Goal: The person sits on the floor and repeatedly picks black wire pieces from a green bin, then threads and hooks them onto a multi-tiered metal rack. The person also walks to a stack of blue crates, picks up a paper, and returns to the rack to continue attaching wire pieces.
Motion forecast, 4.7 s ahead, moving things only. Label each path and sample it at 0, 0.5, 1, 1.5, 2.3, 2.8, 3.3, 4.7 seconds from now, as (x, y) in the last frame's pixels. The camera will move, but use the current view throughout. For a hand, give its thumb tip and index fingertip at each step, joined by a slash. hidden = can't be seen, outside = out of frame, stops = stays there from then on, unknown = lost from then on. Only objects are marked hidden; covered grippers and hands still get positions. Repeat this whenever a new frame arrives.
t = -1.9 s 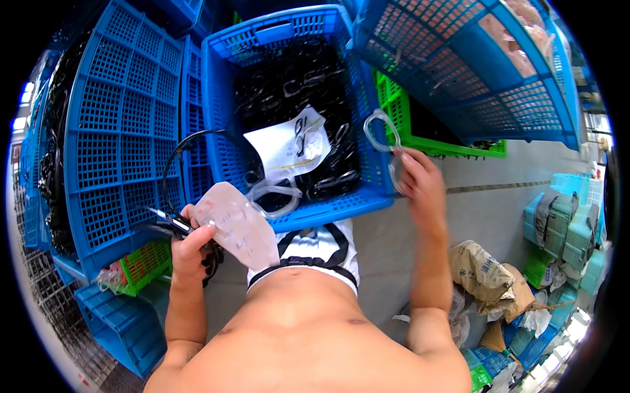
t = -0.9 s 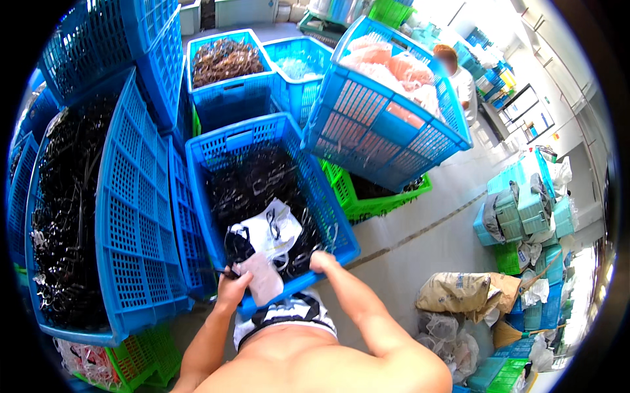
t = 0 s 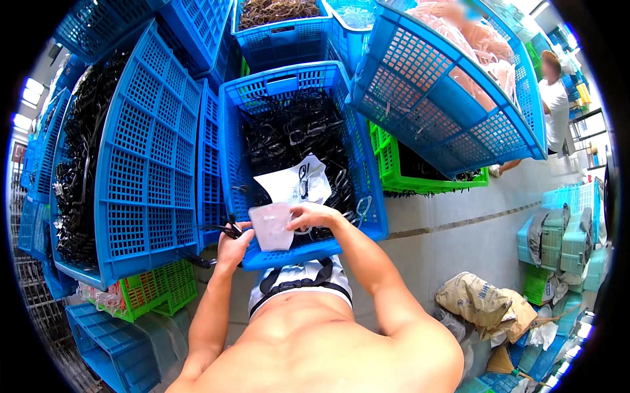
bunch of black eyeglass frames: (228, 232) (260, 228) (280, 217) (321, 240) (397, 312) (371, 302) (344, 289) outside
pink paper slip: (272, 226) (309, 182) (313, 187) (313, 187) (313, 187) (313, 187) (313, 187) hidden
single black eyeglass frame: hidden hidden hidden hidden hidden (395, 306) (406, 283) outside
left hand: (251, 231)/(247, 227) (283, 230)/(278, 231) (296, 231)/(290, 234) (331, 253)/(325, 251) (381, 334)/(384, 324) (358, 320)/(358, 314) (346, 315)/(352, 311) outside
right hand: (288, 227)/(285, 221) (316, 194)/(323, 187) (344, 243)/(350, 232) (476, 212)/(490, 201) (428, 304)/(425, 292) (408, 310)/(409, 306) (413, 308)/(406, 297) outside

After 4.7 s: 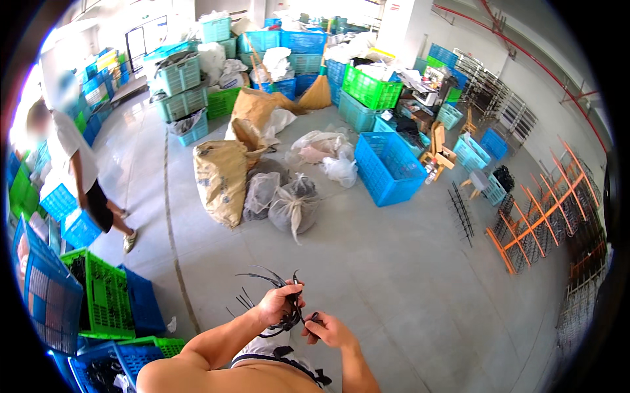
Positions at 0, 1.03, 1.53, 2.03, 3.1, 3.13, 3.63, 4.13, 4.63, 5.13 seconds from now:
bunch of black eyeglass frames: (287, 307) (457, 213) (478, 179) (474, 164) (454, 180) (452, 181) (377, 253) (344, 316) (140, 284) (145, 279)
single black eyeglass frame: (313, 320) (468, 221) (486, 191) (481, 164) hidden hidden hidden hidden hidden hidden
left hand: (299, 286)/(301, 286) (462, 204)/(460, 205) (484, 175)/(478, 176) (473, 156)/(473, 159) (455, 170)/(451, 168) (453, 170)/(449, 168) (371, 235)/(373, 237) (324, 307)/(326, 305) (137, 267)/(140, 272) (140, 271)/(144, 270)
right hand: (308, 323)/(306, 325) (469, 218)/(464, 217) (486, 190)/(484, 189) (483, 165)/(481, 164) (450, 177)/(447, 178) (448, 177)/(445, 179) (363, 194)/(363, 197) (239, 204)/(240, 208) (165, 189)/(167, 191) (89, 213)/(92, 216)

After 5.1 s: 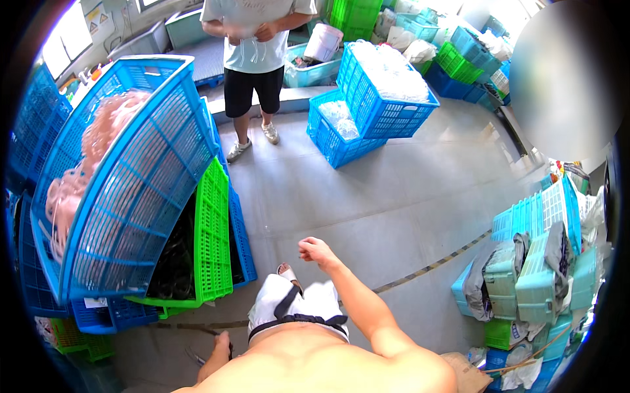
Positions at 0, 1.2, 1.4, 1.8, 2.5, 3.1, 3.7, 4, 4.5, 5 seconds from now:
bunch of black eyeglass frames: (212, 349) hidden hidden (296, 283) (295, 382) outside hidden hidden hidden hidden
left hand: (226, 333)/(228, 339) (265, 272)/(269, 267) (268, 266)/(272, 261) (274, 292)/(280, 285) outside outside unknown
right hand: (300, 243)/(300, 246) (168, 129)/(166, 130) (172, 135)/(172, 138) (184, 118)/(180, 114) (274, 371)/(275, 373) outside unknown

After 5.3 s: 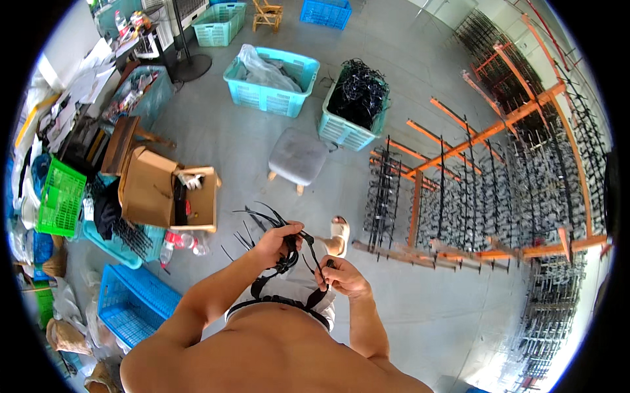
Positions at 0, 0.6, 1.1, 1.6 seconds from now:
bunch of black eyeglass frames: (285, 248) (359, 110) (374, 88) (263, 64)
single black eyeglass frame: (316, 259) (387, 119) (392, 101) hidden
left hand: (297, 224)/(299, 230) (372, 98)/(370, 100) (382, 76)/(385, 79) (253, 48)/(262, 45)
right hand: (324, 268)/(323, 271) (391, 132)/(388, 134) (390, 116)/(385, 113) (282, 70)/(279, 69)

